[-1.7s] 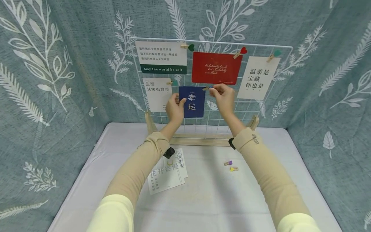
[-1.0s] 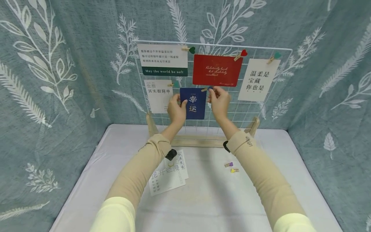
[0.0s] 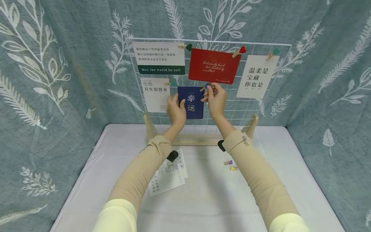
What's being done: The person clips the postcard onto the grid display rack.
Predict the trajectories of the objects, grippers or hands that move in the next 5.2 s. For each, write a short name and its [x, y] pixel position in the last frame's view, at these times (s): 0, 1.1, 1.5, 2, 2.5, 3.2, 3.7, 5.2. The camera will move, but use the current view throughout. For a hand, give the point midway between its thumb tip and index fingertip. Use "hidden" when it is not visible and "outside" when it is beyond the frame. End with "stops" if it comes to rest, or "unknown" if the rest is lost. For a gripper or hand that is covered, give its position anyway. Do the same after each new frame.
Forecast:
left hand: [175, 96] [171, 100] [171, 105] [169, 112] [168, 123] [157, 145] [148, 170] [145, 174]
right hand: [199, 86] [203, 91] [205, 96] [207, 103] [212, 113] [216, 131] [219, 148] [227, 159]

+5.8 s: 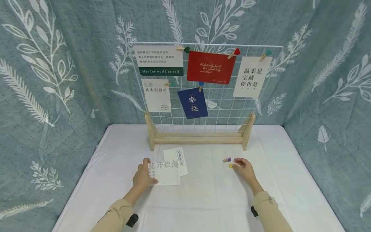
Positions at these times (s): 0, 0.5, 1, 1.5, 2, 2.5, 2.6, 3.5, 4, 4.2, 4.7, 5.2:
white postcard with large gray characters: [164, 173] [165, 169] [170, 159] [173, 153] [176, 147] [185, 145] [188, 144] [195, 136] [197, 143] stops
purple heart clothespin: [227, 160] [227, 160] [227, 160] [227, 160] [227, 160] [227, 160] [227, 160] [229, 159] [230, 160] [231, 159] [234, 156] [233, 151]
left hand: [148, 169] [150, 163] [155, 155] [157, 149] [161, 141] [171, 137] [172, 136] [178, 135] [182, 135] [184, 136] stops

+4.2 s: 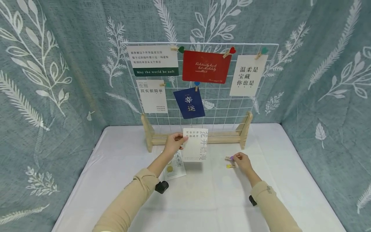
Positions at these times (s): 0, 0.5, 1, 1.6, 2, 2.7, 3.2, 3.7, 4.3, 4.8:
white postcard with large gray characters: [195, 144] [196, 148] [197, 145] [201, 145] [205, 142] [211, 131] [214, 122] [217, 116] [219, 113] [219, 111]
purple heart clothespin: [230, 159] [232, 156] [231, 151] [230, 144] [232, 135] [236, 116] [245, 106] [241, 102] [241, 100] [237, 99]
left hand: [181, 137] [182, 137] [183, 138] [187, 138] [190, 136] [194, 128] [198, 119] [201, 112] stops

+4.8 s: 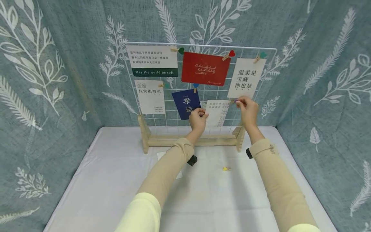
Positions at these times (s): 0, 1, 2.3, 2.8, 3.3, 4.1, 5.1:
left hand: [199, 112] [201, 111] [203, 120] [200, 122] [195, 123] [185, 127] [174, 138]
right hand: [227, 101] [225, 100] [229, 107] [227, 113] [222, 117] [223, 128] [220, 144]

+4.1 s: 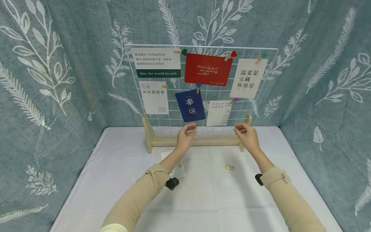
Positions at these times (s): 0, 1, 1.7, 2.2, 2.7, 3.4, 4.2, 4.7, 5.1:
left hand: [188, 127] [177, 138] [169, 147] [164, 154] [161, 158] [162, 166] stops
right hand: [226, 127] [222, 144] [221, 153] [222, 158] [222, 165] stops

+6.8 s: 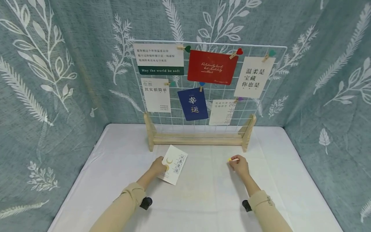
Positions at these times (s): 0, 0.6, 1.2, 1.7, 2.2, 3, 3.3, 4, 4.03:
white postcard with gold moon: [173, 165] [171, 162] [166, 156] [165, 151] [164, 145] [161, 136] [162, 137] [164, 132] [165, 132]
yellow heart clothespin: [232, 160] [233, 159] [230, 154] [223, 157] [214, 154] [197, 145] [193, 142] [182, 129] [181, 129]
left hand: [159, 163] [158, 161] [154, 158] [152, 153] [153, 146] [149, 138] [150, 138] [154, 134] [154, 133]
right hand: [222, 160] [223, 158] [218, 152] [216, 154] [208, 151] [189, 142] [186, 139] [175, 129] [175, 128]

